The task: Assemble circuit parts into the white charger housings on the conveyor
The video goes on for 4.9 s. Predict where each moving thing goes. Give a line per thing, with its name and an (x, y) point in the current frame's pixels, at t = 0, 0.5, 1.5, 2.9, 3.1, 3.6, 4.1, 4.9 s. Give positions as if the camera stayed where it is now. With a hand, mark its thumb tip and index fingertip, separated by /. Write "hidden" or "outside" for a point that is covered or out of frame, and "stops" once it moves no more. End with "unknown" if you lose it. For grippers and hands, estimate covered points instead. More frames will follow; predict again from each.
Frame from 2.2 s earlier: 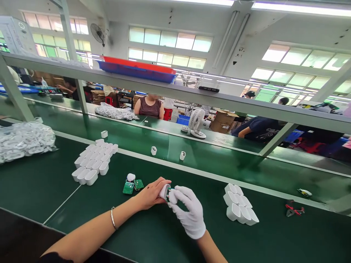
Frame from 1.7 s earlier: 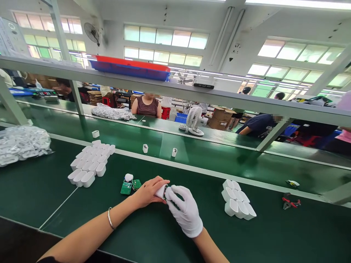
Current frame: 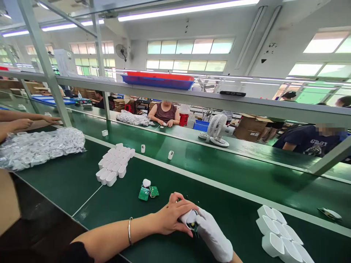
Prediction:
white charger housing: (188, 218) (192, 205) (188, 213) (183, 202) (184, 204) stops
green circuit board with white cap: (192, 223) (194, 213) (187, 214) (184, 201) (185, 204) stops
black tweezers: hidden (196, 231) hidden hidden (218, 202) (213, 204) (216, 208) (213, 206)
left hand: (196, 240)/(199, 210) (194, 216)/(195, 205) (194, 227)/(196, 205) (187, 208)/(187, 202) stops
right hand: (193, 213)/(182, 203) (196, 204)/(191, 199) (189, 208)/(188, 214) (203, 205)/(194, 197) (213, 201)/(211, 195) (207, 199)/(209, 200) (209, 199)/(212, 202) (207, 199)/(209, 200)

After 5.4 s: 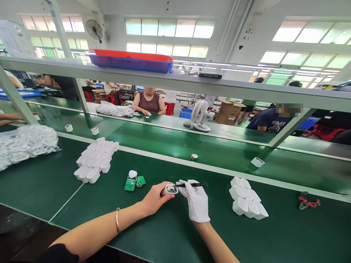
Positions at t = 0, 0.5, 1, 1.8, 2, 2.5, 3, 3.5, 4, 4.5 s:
white charger housing: (171, 190) (168, 193) (170, 195) (168, 194) (168, 194) (154, 187) (153, 158) (144, 147) stops
green circuit board with white cap: (172, 189) (169, 192) (170, 194) (169, 194) (168, 193) (153, 187) (156, 158) (144, 144) stops
green circuit board with white cap: (194, 156) (194, 156) (194, 156) (194, 156) (194, 156) (194, 156) (194, 156) (161, 157) (134, 158) (183, 180)
left hand: (173, 193)/(175, 187) (173, 194)/(175, 187) (173, 195)/(176, 187) (174, 195)/(175, 188) (173, 195)/(175, 187) (169, 186)/(170, 179) (155, 170)/(160, 162) (116, 159)/(120, 158) (142, 163)/(150, 159) (170, 225)/(186, 207)
right hand: (187, 180)/(190, 180) (188, 181)/(191, 181) (187, 182)/(189, 182) (187, 182)/(190, 182) (187, 182)/(189, 182) (177, 189)/(177, 177) (169, 156)/(170, 156) (140, 148)/(142, 143) (160, 159)/(156, 153) (189, 176)/(193, 167)

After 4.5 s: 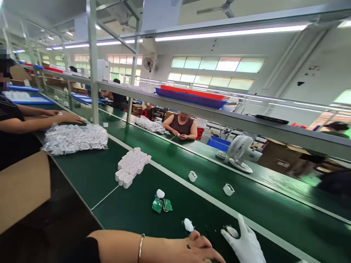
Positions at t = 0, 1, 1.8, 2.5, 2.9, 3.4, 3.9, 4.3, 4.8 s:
white charger housing: hidden (191, 220) (189, 233) (194, 213) (194, 218) (201, 231) (218, 227) (217, 231) (218, 232)
green circuit board with white cap: (231, 232) (213, 229) (221, 231) (229, 232) (221, 228) (227, 242) (250, 244) (253, 247) (246, 241)
left hand: outside (195, 230)/(198, 195) (198, 240)/(195, 235) (196, 221)/(201, 209) (197, 229)/(203, 213) (205, 250)/(212, 224) (224, 246)/(220, 215) (220, 246)/(214, 218) (222, 248)/(217, 226)
right hand: (226, 225)/(231, 216) (205, 236)/(208, 220) unknown

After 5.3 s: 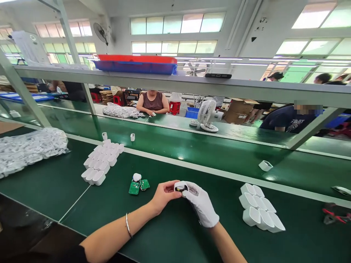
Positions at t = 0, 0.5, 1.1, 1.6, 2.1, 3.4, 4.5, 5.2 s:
black tweezers: hidden hidden (187, 197) (201, 183) (198, 186) (201, 190) (203, 189) (199, 189)
white charger housing: (181, 187) (181, 189) (173, 186) (174, 188) (175, 190) (174, 188) (175, 191) (175, 191)
green circuit board with white cap: (181, 188) (180, 191) (173, 187) (174, 188) (175, 191) (173, 188) (175, 192) (175, 191)
left hand: (183, 192)/(182, 182) (183, 195)/(185, 190) (180, 191)/(179, 185) (181, 193)/(180, 187) (183, 196)/(180, 188) (180, 192)/(178, 185) (182, 195)/(179, 188) (182, 195)/(180, 188)
right hand: (181, 190)/(180, 182) (179, 191)/(178, 188) (187, 197)/(187, 195) (201, 179)/(199, 176) (196, 180)/(196, 181) (199, 184)/(198, 184) (202, 181)/(201, 183) (199, 182)/(198, 183)

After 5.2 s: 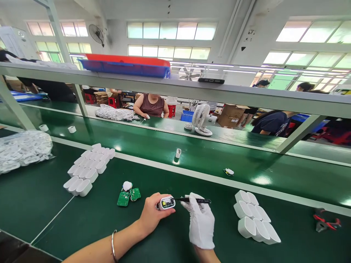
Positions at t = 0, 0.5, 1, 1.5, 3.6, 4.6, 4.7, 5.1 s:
black tweezers: (192, 200) (197, 199) (195, 221) stops
white charger housing: (167, 203) (165, 207) (167, 209) (171, 206) (160, 153) stops
green circuit board with white cap: (167, 202) (166, 206) (168, 208) hidden (160, 152) stops
white charger housing: hidden hidden hidden hidden hidden (167, 213) (167, 213) (169, 221)
left hand: (174, 207)/(172, 198) (175, 208)/(173, 201) (173, 206)/(173, 199) (168, 206)/(172, 188) (170, 210)/(170, 191) (167, 218)/(173, 206) (167, 218)/(173, 206) (170, 223)/(177, 210)
right hand: (192, 193)/(192, 193) (195, 188)/(192, 187) (183, 205)/(184, 201) (172, 194)/(172, 195) unknown

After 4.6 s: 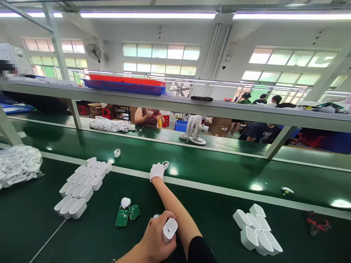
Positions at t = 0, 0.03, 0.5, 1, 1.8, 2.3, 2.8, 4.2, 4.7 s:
white charger housing: (169, 229) (169, 229) (172, 239) (177, 237) (168, 223) (168, 225) (168, 225) (180, 224) (174, 218)
green circuit board with white cap: hidden hidden hidden (196, 204) (178, 223) (175, 224) (173, 223) (184, 224) (176, 214)
left hand: (170, 236)/(176, 222) (170, 235)/(175, 221) (174, 241)/(180, 226) (180, 241)/(184, 230) (165, 227)/(173, 206) (167, 225)/(174, 214) (177, 228)/(176, 218) (182, 232)/(178, 229) (180, 225)/(177, 219)
right hand: (149, 169)/(152, 165) (149, 169)/(152, 166) (167, 180)/(166, 177) (194, 209)/(193, 190) (179, 231)/(178, 217) (176, 230)/(172, 217) (180, 224)/(176, 206) (175, 228)/(175, 231) (181, 218)/(184, 225)

